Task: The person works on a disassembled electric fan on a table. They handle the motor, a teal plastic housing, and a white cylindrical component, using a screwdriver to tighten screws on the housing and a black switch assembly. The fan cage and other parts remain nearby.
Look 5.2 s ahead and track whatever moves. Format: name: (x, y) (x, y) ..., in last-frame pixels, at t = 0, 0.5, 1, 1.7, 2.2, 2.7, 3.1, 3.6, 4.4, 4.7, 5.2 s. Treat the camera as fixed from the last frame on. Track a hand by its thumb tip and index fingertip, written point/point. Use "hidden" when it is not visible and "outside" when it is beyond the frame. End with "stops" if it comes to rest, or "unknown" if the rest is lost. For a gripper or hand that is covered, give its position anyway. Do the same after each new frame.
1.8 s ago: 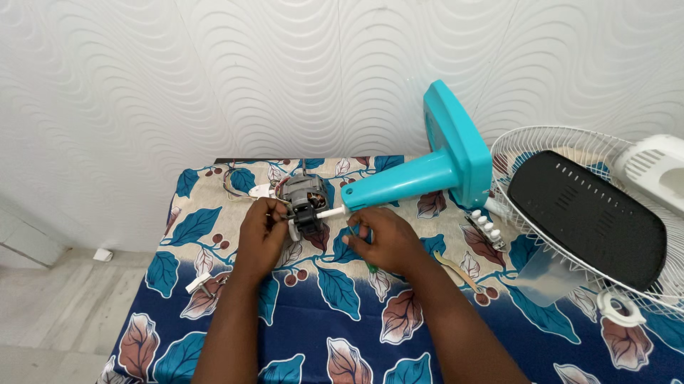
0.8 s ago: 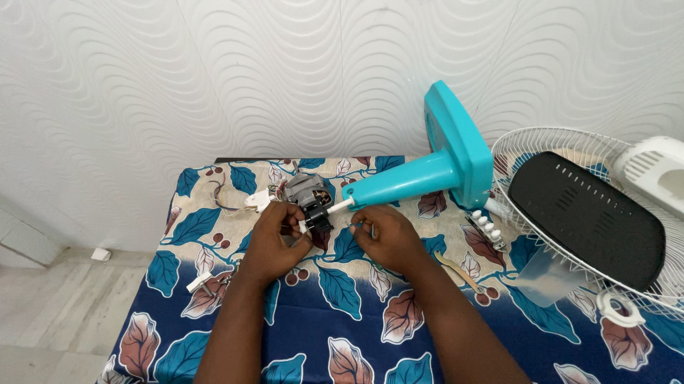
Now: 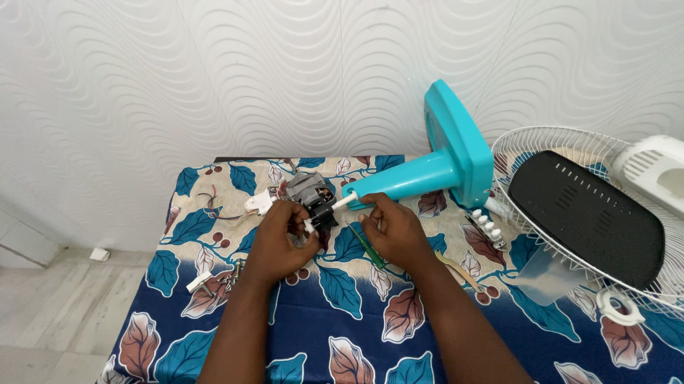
grey metal fan motor: (310, 197) (309, 196) (308, 197) (307, 195) (307, 196) (306, 197) (306, 197) (295, 197) (258, 191) (257, 193) (269, 194)
left hand: (316, 236)/(304, 217) (297, 231)/(290, 212) (269, 207)/(273, 206) (298, 211)/(287, 209) (320, 227)/(286, 198) (293, 217)/(277, 193) (294, 216)/(280, 192) (277, 204)/(264, 189) (241, 198)/(223, 186) (240, 199)/(225, 185) (245, 208)/(233, 180)
right hand: (361, 220)/(363, 203) (339, 219)/(344, 209) (338, 216)/(345, 213) (342, 219)/(340, 207) (336, 227)/(340, 206) (350, 218)/(353, 206) (364, 209)/(370, 206) (376, 205)/(383, 207) stops

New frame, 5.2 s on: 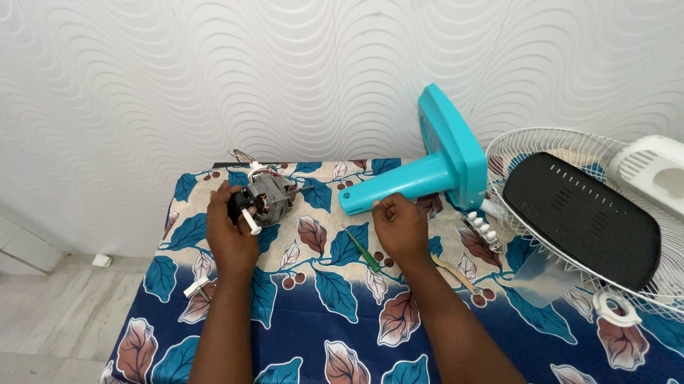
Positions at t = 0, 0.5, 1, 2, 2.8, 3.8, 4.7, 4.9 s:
grey metal fan motor: (265, 198) (261, 198) (256, 198) (257, 192) (248, 199) stops
teal plastic fan base housing: (435, 164) (435, 164) (435, 164) (428, 162) (409, 172) (376, 185) (356, 183) (354, 184)
left hand: (243, 213)/(230, 185) (238, 212)/(224, 183) (219, 220)/(214, 196) (258, 212)/(262, 195) (336, 239)/(324, 205) (302, 234)/(315, 193) (293, 207)/(293, 200) (291, 206)/(292, 199)
right hand: (374, 205)/(380, 211) (386, 198)/(391, 206) (397, 192)/(398, 205) (389, 188)/(406, 182) (353, 204)/(361, 196) (343, 238)/(342, 218) (368, 228)/(368, 219) (376, 225)/(375, 215)

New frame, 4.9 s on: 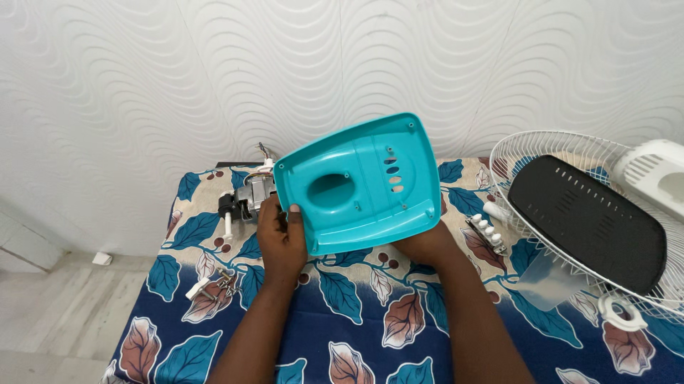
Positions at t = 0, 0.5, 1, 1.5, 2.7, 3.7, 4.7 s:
teal plastic fan base housing: (359, 183) (364, 196) (369, 207) stops
right hand: (379, 225)/(378, 215) (418, 217)/(432, 210) (418, 217)/(428, 201) (441, 203)/(443, 197) (448, 211)/(473, 198) (443, 203)/(469, 197) (436, 199)/(470, 191)

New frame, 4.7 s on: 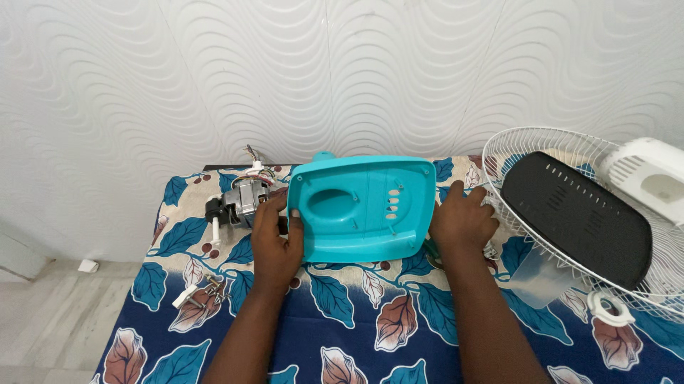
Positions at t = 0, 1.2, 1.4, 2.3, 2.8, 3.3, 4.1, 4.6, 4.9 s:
white cylindrical capacitor: hidden hidden hidden hidden (484, 199) (470, 180) (382, 219) (365, 218) (355, 220)
left hand: (296, 212)/(292, 199) (297, 213)/(292, 201) (296, 212)/(293, 201) (298, 211)/(293, 201) (297, 211)/(293, 201) (299, 210)/(291, 194) (335, 235)/(331, 218) (345, 218)/(341, 205) (331, 218)/(332, 214)
right hand: (427, 199)/(461, 190) (432, 204)/(471, 188) (432, 199)/(470, 189) (432, 199)/(456, 193) (440, 205)/(455, 200) (460, 170)/(466, 165) (369, 210)/(382, 211) (354, 222)/(361, 210) (345, 228)/(354, 208)

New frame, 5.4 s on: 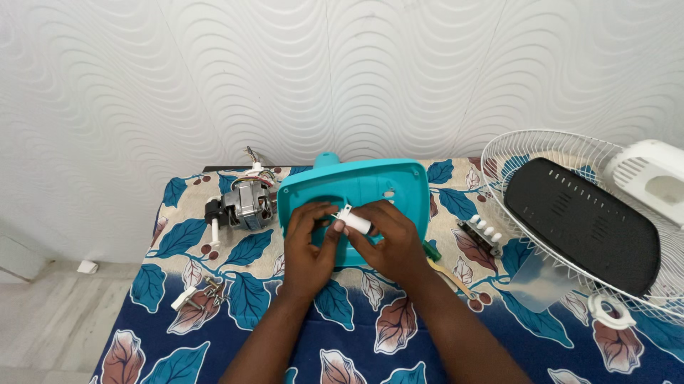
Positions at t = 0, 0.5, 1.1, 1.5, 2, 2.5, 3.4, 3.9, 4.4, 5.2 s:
left hand: (338, 223)/(334, 209) (338, 222)/(335, 208) (336, 222)/(333, 206) (307, 253)/(301, 234) (224, 295)/(209, 281) (228, 312)/(221, 288) (222, 303)/(212, 298) (217, 308)/(218, 291) (224, 302)/(218, 293) (334, 228)/(337, 218)

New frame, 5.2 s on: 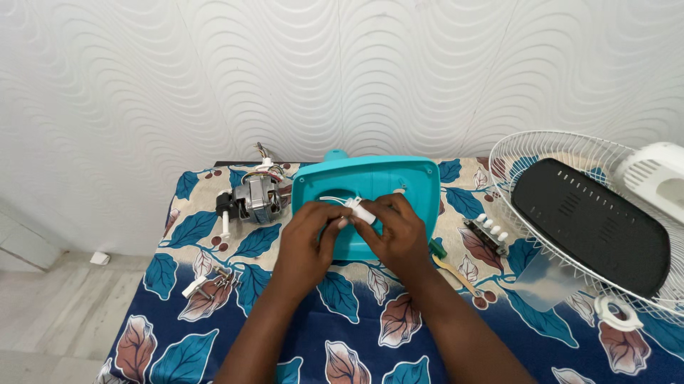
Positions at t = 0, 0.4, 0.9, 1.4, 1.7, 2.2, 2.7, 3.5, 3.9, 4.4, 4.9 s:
left hand: (342, 220)/(345, 210) (357, 209)/(354, 199) (358, 212)/(356, 198) (358, 210)/(354, 200) (361, 210)/(355, 201) (362, 209)/(357, 200) (362, 212)/(358, 194) (362, 209)/(356, 201) (360, 211)/(356, 199) (359, 213)/(351, 196) (364, 216)/(350, 194)
right hand: (355, 221)/(362, 204) (358, 222)/(364, 200) (358, 221)/(365, 201) (358, 222)/(362, 202) (359, 221)/(364, 202) (359, 220)/(365, 201) (364, 220)/(365, 203) (362, 218)/(369, 203) (362, 221)/(374, 208) (449, 194)/(450, 213) (424, 237)/(432, 225)

